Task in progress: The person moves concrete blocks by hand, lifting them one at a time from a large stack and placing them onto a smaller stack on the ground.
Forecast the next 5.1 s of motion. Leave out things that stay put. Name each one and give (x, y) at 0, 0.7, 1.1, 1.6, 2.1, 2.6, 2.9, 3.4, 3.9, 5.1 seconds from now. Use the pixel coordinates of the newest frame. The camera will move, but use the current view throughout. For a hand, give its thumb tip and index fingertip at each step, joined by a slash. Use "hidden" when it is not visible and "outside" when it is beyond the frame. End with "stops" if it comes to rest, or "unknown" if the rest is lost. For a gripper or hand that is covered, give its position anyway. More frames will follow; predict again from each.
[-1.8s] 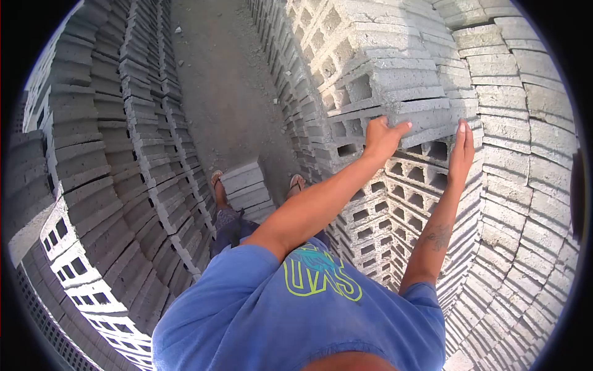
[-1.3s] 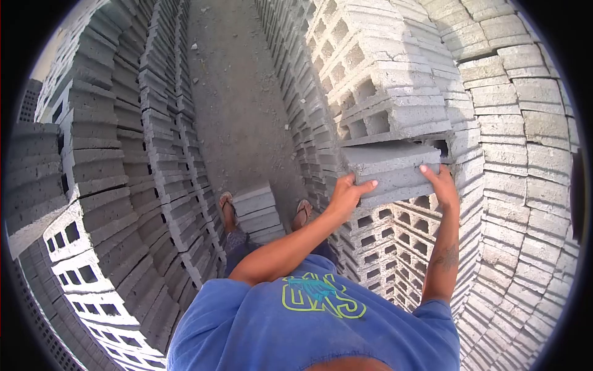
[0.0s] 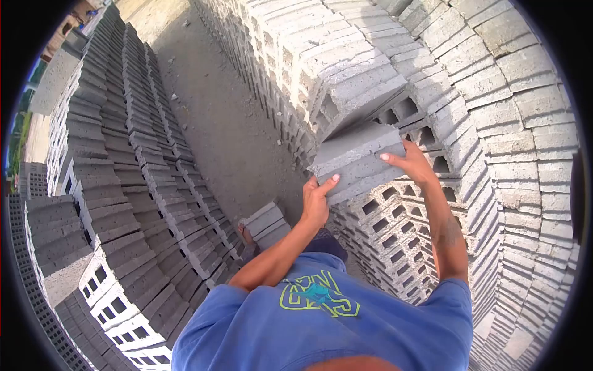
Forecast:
gray hollow concrete block: (359, 162) (241, 204) (250, 197) (250, 196) (252, 204) stops
gray hollow concrete block: (361, 100) (361, 100) (361, 100) (361, 100) (361, 100) (361, 100) (361, 100) (355, 105) (364, 89) (308, 124)
left hand: (335, 174)/(333, 169) (237, 218)/(232, 216) (246, 206)/(242, 207) (247, 206)/(243, 208) (252, 236)/(246, 227) (332, 80)/(329, 75) (390, 83)/(407, 78) (388, 89)/(409, 84) (391, 92)/(410, 81) (319, 115)/(344, 120)
right hand: (380, 159)/(384, 146) (253, 210)/(262, 196) (256, 201)/(269, 194) (256, 201)/(268, 194) (298, 218)/(306, 211) (341, 206)/(347, 200) (337, 174)/(344, 177) (283, 128)/(288, 138) (324, 86)/(329, 105) (271, 125)/(283, 135)

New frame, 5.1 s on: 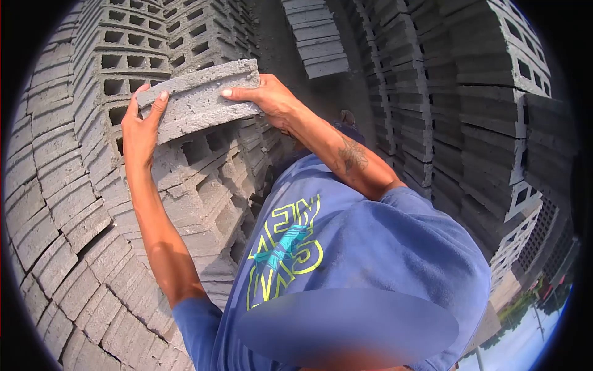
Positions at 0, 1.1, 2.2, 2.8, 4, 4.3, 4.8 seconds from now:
gray hollow concrete block: (199, 99) (336, 97) (334, 91) stops
gray hollow concrete block: hidden hidden (174, 158) (159, 172) (349, 139) (346, 125) (344, 113)
left hand: (168, 94)/(155, 91) (329, 98)/(305, 90) (301, 128)/(290, 112) (131, 173)/(121, 178) (340, 143)/(312, 126) (341, 130)/(318, 122) (330, 132)/(313, 122)
right hand: (225, 96)/(224, 87) (343, 92)/(346, 92) (333, 105)/(335, 103) (163, 174)/(176, 166) (363, 144)/(364, 132) (356, 128)/(360, 124) (354, 119)/(364, 104)

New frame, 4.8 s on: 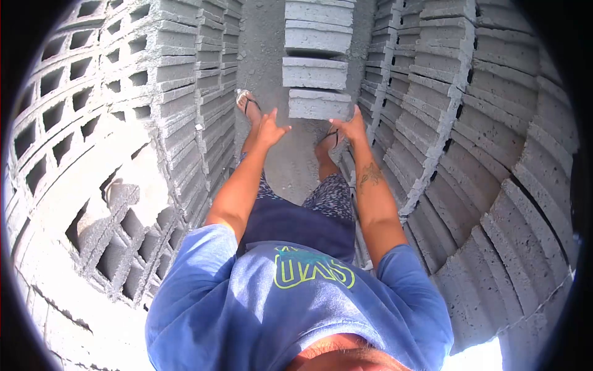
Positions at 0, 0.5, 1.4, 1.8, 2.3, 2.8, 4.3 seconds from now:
gray hollow concrete block: hidden (71, 269) (66, 262) (142, 319) (295, 222) (313, 139) (313, 134)
left hand: (289, 128)/(272, 106) (47, 275)/(37, 265) (50, 241)/(37, 216) (106, 301)/(70, 257) (269, 222)/(242, 179) (306, 140)/(280, 117) (298, 96)/(287, 92)
right hand: (329, 119)/(350, 103) (201, 211)/(209, 193) (94, 267)/(93, 240) (171, 309)/(174, 273) (310, 236)/(326, 215) (323, 142)/(333, 139) (323, 98)/(342, 93)

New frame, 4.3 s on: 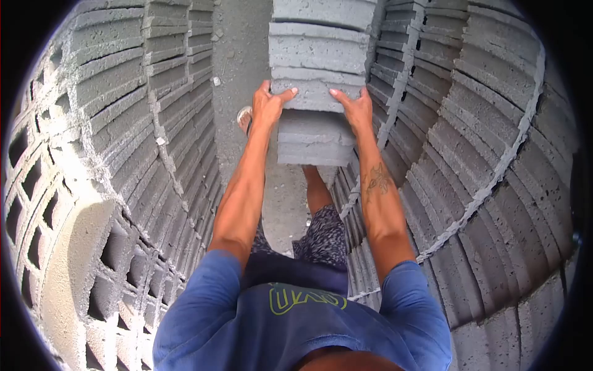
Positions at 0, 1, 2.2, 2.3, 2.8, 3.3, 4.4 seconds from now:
gray hollow concrete block: (315, 144) (312, 129) stops
gray hollow concrete block: hidden hidden (74, 350) (72, 341) outside (285, 343) (307, 163)
left hand: (293, 89)/(278, 83) (297, 133)/(273, 115) unknown
right hand: (331, 93)/(355, 85) (323, 126)/(337, 116) outside/(89, 366) outside/(94, 359) outside (301, 365)/(311, 338) (276, 256)/(290, 226)

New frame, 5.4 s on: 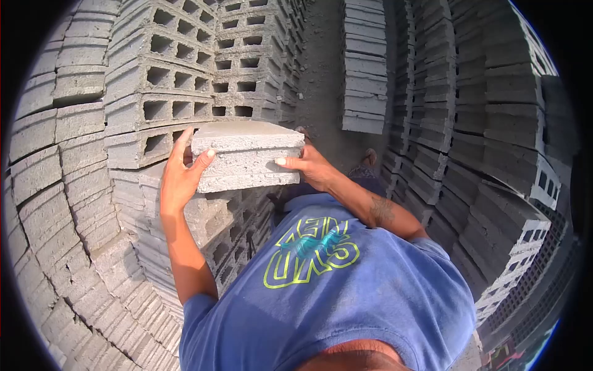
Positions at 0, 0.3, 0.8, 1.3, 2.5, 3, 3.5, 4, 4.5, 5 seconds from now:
gray hollow concrete block: (247, 156) (314, 170) (361, 157) (361, 146) stops
gray hollow concrete block: hidden hidden hidden hidden (181, 195) (258, 211) (363, 208) (360, 168) stops
gray hollow concrete block: hidden hidden hidden hidden hidden hidden hidden hidden (195, 201) (188, 212)
left hand: (214, 152)/(192, 131) (317, 183)/(281, 150) (354, 160)/(341, 143) (356, 146)/(343, 134) (152, 185)/(140, 184) (241, 218)/(217, 188) (351, 216)/(338, 187) (356, 170)/(348, 154) (330, 203)/(325, 188) (148, 230)/(137, 224)
right hand: (277, 160)/(269, 149) (337, 181)/(337, 163) (368, 160)/(374, 156) (368, 151)/(376, 145) (192, 216)/(198, 204) (279, 218)/(279, 197) (370, 220)/(378, 206) (365, 173)/(376, 167) (372, 183)/(382, 176) (240, 242)/(240, 230)

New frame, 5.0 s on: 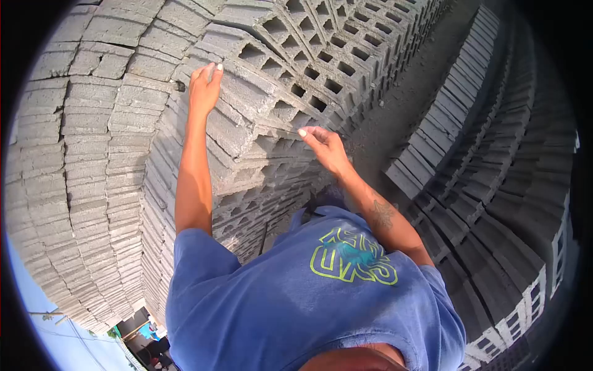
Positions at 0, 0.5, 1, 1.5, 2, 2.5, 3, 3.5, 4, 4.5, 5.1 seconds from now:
gray hollow concrete block: (255, 97) (278, 103) (340, 176) (382, 212) (388, 193) stops
gray hollow concrete block: hidden hidden (230, 116) (230, 116) (230, 116) (230, 116) (242, 110) (280, 137) (330, 206) (358, 225) (371, 206)
left hand: (220, 67)/(212, 60) (246, 75)/(236, 61) (335, 177)/(339, 134) (380, 209)/(378, 181) (386, 188)/(378, 165) (356, 214)/(366, 196) (201, 100)/(201, 96) (232, 130)/(234, 106) (310, 238)/(316, 200) (357, 222)/(358, 200) (367, 198)/(365, 182)
right hand: (301, 135)/(302, 132) (292, 121)/(301, 129) (352, 199)/(363, 185) (390, 220)/(397, 217) (397, 194)/(400, 197) (389, 206)/(393, 205) (239, 146)/(260, 141) (272, 173)/(277, 166) (335, 257)/(349, 244) (366, 236)/(374, 234) (382, 210)/(393, 214)

